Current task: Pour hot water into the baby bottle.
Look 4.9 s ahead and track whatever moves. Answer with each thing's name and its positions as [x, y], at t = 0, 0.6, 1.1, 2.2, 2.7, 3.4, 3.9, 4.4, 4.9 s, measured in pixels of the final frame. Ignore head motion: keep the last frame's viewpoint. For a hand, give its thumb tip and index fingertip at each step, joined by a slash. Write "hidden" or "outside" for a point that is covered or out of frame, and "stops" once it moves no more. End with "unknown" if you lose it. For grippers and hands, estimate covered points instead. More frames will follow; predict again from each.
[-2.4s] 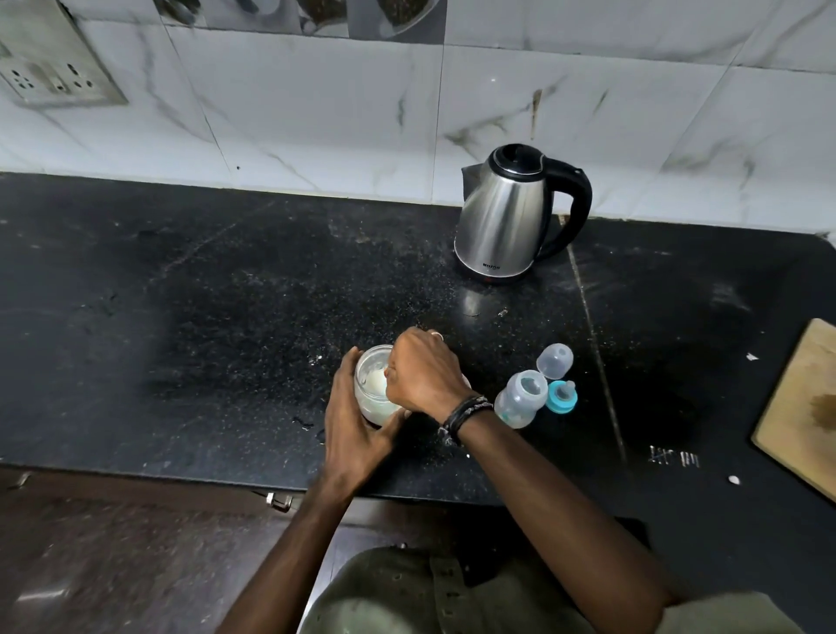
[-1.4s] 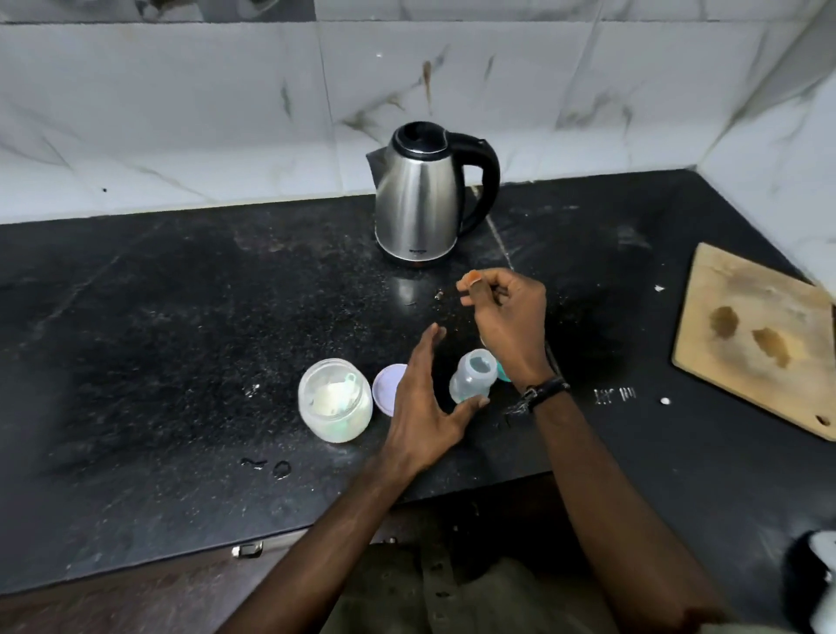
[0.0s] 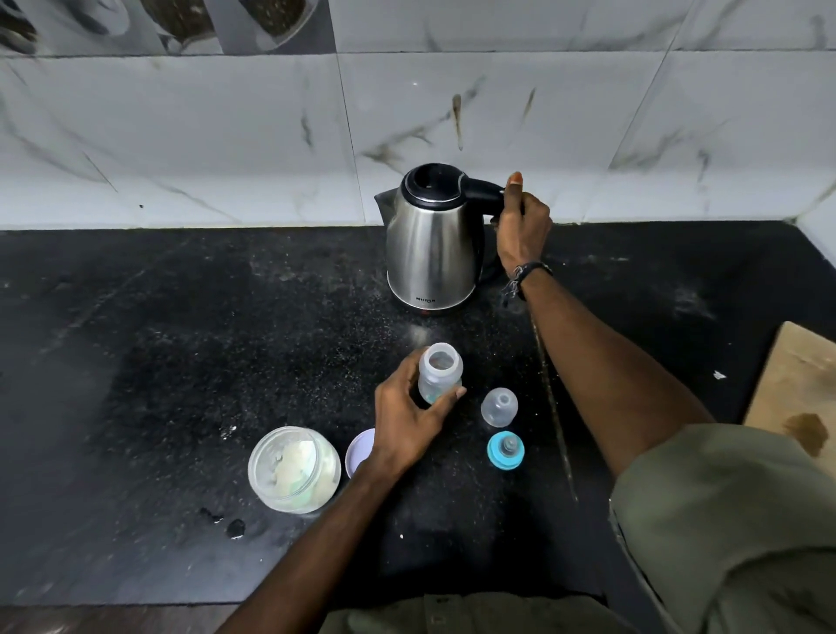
steel electric kettle: [435, 241] [438, 246] [468, 272] [556, 327] [562, 340] [562, 350] [563, 359] stops
clear baby bottle: [439, 374] [429, 365] [436, 390] [426, 402] [429, 417] [425, 435] [424, 443] stops
left hand: [458, 388]/[433, 352] [450, 376]/[426, 342] [462, 403]/[440, 362] [442, 423]/[415, 359] [448, 437]/[418, 369] [443, 458]/[412, 384] [442, 467]/[413, 391] [441, 471]/[415, 397] [441, 474]/[413, 401]
right hand: [516, 175]/[505, 224] [521, 196]/[511, 228] [568, 208]/[566, 245] [656, 205]/[670, 249] [658, 216]/[680, 257] [649, 228]/[665, 269] [644, 235]/[671, 276] [638, 237]/[666, 277] [644, 241]/[672, 282]

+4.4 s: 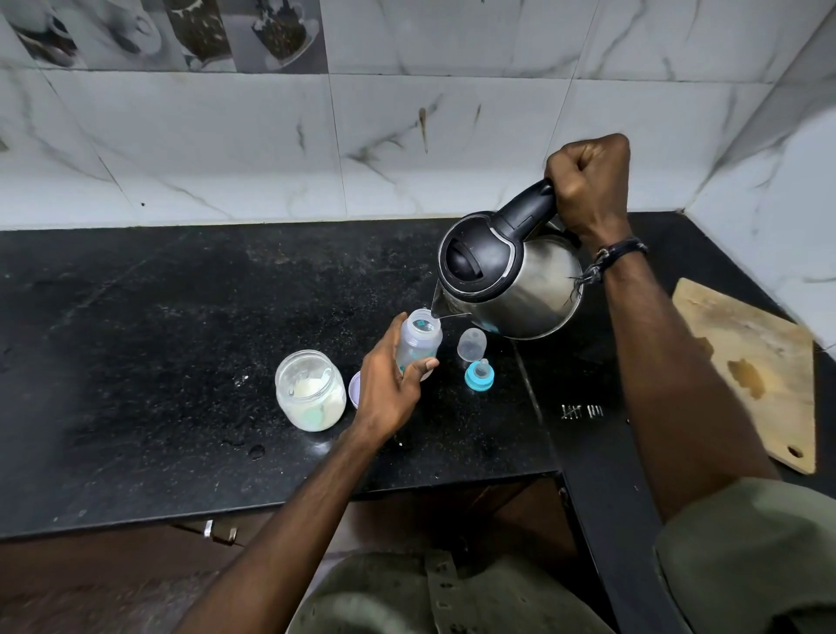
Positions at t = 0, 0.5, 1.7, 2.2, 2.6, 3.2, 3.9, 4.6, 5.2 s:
right hand: [550, 165]/[569, 192] [552, 166]/[572, 193] [557, 166]/[576, 191] [559, 167]/[583, 193] [562, 167]/[584, 194] [562, 165]/[589, 188] [559, 167]/[584, 191] [557, 164]/[582, 188] [556, 159]/[577, 188]

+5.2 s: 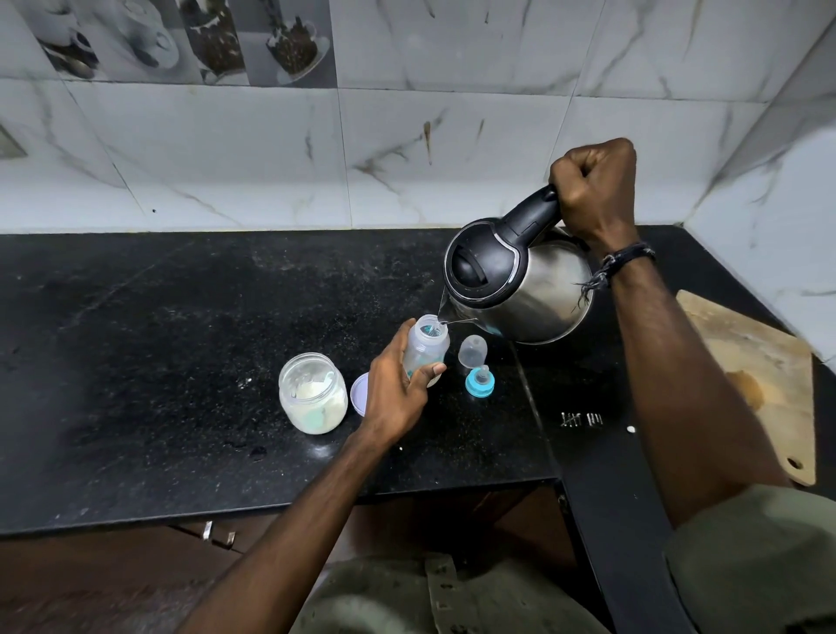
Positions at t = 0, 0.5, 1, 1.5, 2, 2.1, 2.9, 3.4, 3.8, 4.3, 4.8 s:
steel electric kettle: [520, 277] [520, 276] [518, 278] [519, 279] [519, 280] [519, 281] [521, 283] [520, 289] [522, 288] [500, 256] [453, 231]
right hand: [555, 170]/[576, 198] [555, 168]/[580, 193] [552, 172]/[579, 192] [555, 173]/[575, 199] [556, 171]/[575, 199] [556, 172]/[576, 199] [558, 174]/[579, 199] [569, 181]/[593, 203] [577, 182]/[593, 216] [575, 181]/[583, 208] [517, 183]/[515, 210]

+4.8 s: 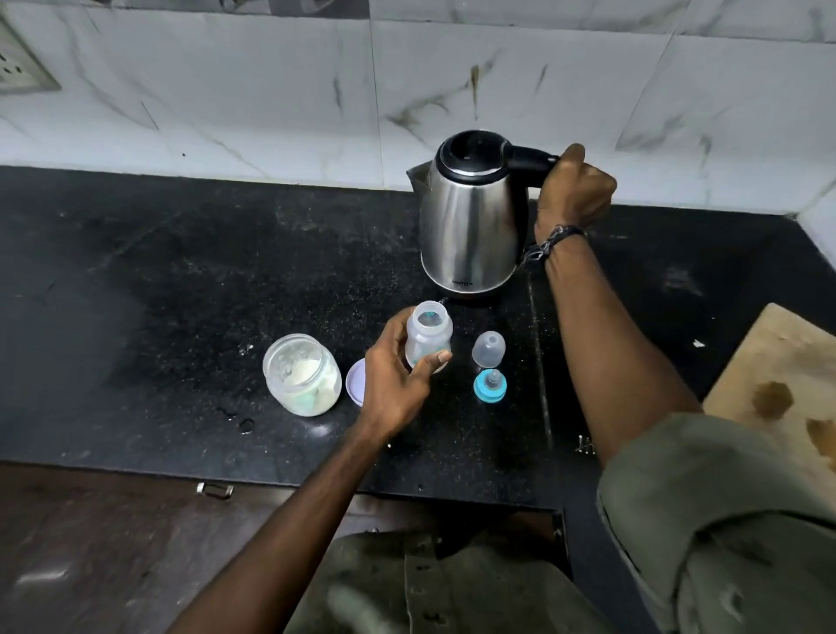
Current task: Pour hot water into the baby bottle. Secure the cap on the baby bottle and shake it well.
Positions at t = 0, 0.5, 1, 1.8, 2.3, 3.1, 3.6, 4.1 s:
steel electric kettle: [472, 214] [452, 188] stops
clear baby bottle: [428, 335] [435, 322] [435, 314] [427, 327] [417, 350] [420, 366] [430, 379] [433, 375]
blue bottle ring with teat: [490, 386] [490, 386] [490, 386] [490, 386] [490, 386] [501, 358] [448, 353] [446, 350]
left hand: [444, 352]/[422, 310] [449, 335]/[426, 295] [448, 328]/[427, 289] [443, 346]/[421, 307] [428, 371]/[412, 330] [429, 389]/[416, 346] [450, 394]/[442, 347] [441, 389]/[445, 336]
right hand: [570, 154]/[561, 191] [539, 144]/[516, 164] [529, 150]/[511, 168] [569, 191]/[561, 189] [485, 349]/[513, 349] [489, 370]/[515, 334] [445, 377]/[467, 295] [418, 369]/[475, 286]

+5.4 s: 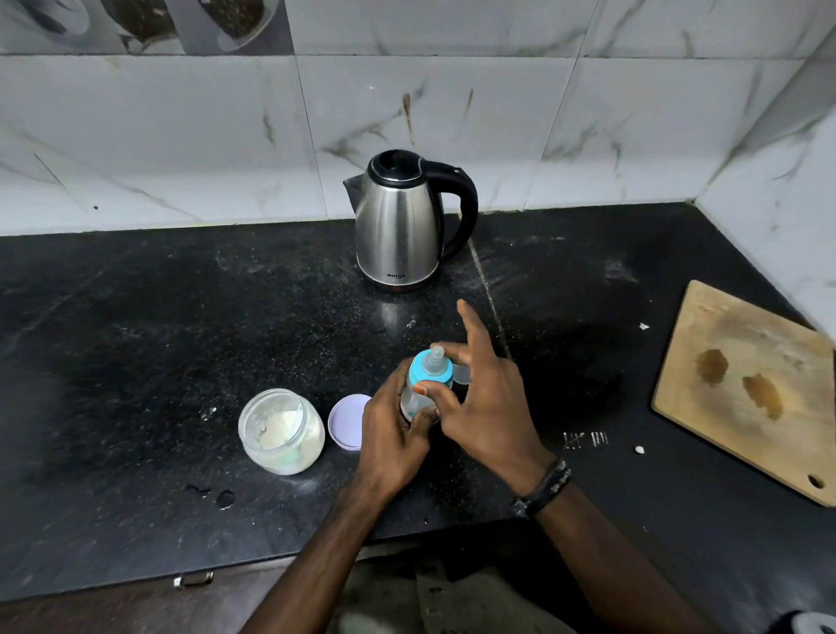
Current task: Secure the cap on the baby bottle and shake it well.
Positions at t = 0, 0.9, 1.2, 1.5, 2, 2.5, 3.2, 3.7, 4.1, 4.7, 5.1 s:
clear baby bottle: [421, 396] [418, 407] [428, 417] [417, 412] [417, 405] [412, 399] [411, 396] [417, 396] stops
blue bottle ring with teat: [431, 367] [426, 378] [436, 385] [425, 381] [425, 375] [419, 372] [418, 369] [425, 370] [426, 374] [431, 375] [425, 372]
clear dome bottle cap: [461, 373] [461, 373] [461, 373] [461, 373] [461, 373] [461, 373] [467, 359] [473, 311] [440, 348] [438, 360] [430, 354]
left hand: [423, 406]/[425, 355] [424, 417]/[422, 364] [436, 423]/[434, 378] [416, 420]/[419, 370] [430, 406]/[422, 367] [433, 407]/[415, 362] [430, 406]/[413, 360] [435, 405]/[422, 356] [437, 400]/[421, 356] [440, 399]/[431, 351] [433, 397]/[427, 352]
right hand: [417, 386]/[458, 298] [397, 400]/[441, 325] [427, 406]/[428, 335] [406, 402]/[433, 335] [412, 386]/[441, 346] [464, 342]/[474, 323] [461, 374]/[472, 340] [470, 328]/[483, 279] [445, 367]/[439, 312] [446, 378]/[424, 326] [439, 376]/[416, 325]

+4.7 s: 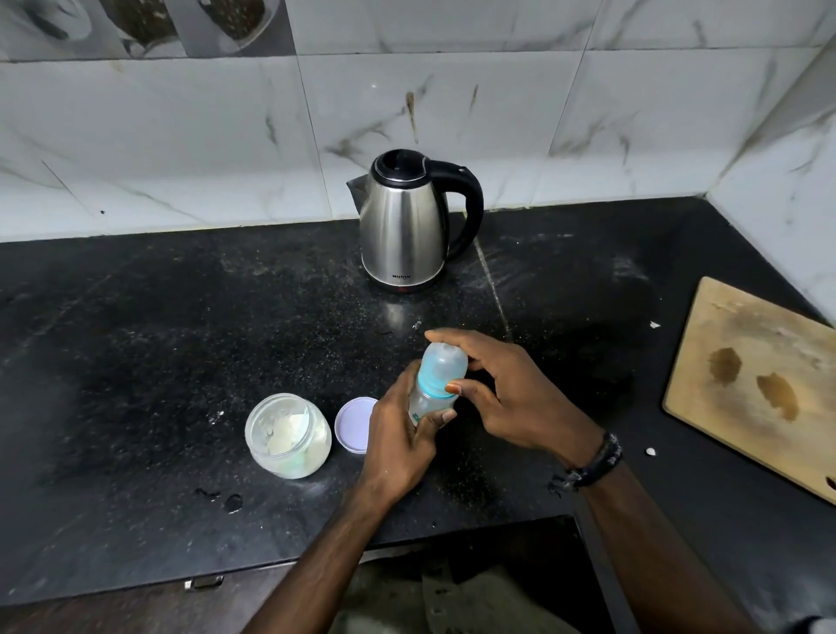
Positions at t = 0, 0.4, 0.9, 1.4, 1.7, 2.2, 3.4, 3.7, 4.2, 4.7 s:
clear baby bottle: [430, 401] [425, 398] [416, 397] [423, 392] [439, 388] [467, 375] [466, 363] [451, 373] [471, 356] [478, 354]
blue bottle ring with teat: [438, 379] [431, 376] [422, 375] [430, 371] [447, 364] [498, 336] [503, 320] [481, 328] [511, 321] [517, 320]
clear dome bottle cap: [444, 365] [437, 356] [429, 360] [431, 350] [449, 341] [509, 312] [513, 296] [491, 304] [524, 308] [530, 313]
left hand: [447, 403]/[438, 355] [440, 401]/[433, 355] [422, 409]/[425, 360] [429, 402]/[420, 355] [447, 424]/[406, 363] [393, 420]/[398, 403] [397, 438]/[401, 445] stops
right hand: [452, 382]/[430, 330] [446, 380]/[421, 329] [439, 391]/[421, 332] [413, 404]/[424, 354] [424, 395]/[443, 352] [473, 359]/[471, 347] [488, 331]/[474, 337] [470, 348]/[461, 340] [488, 347]/[478, 337] [500, 335]/[479, 335]

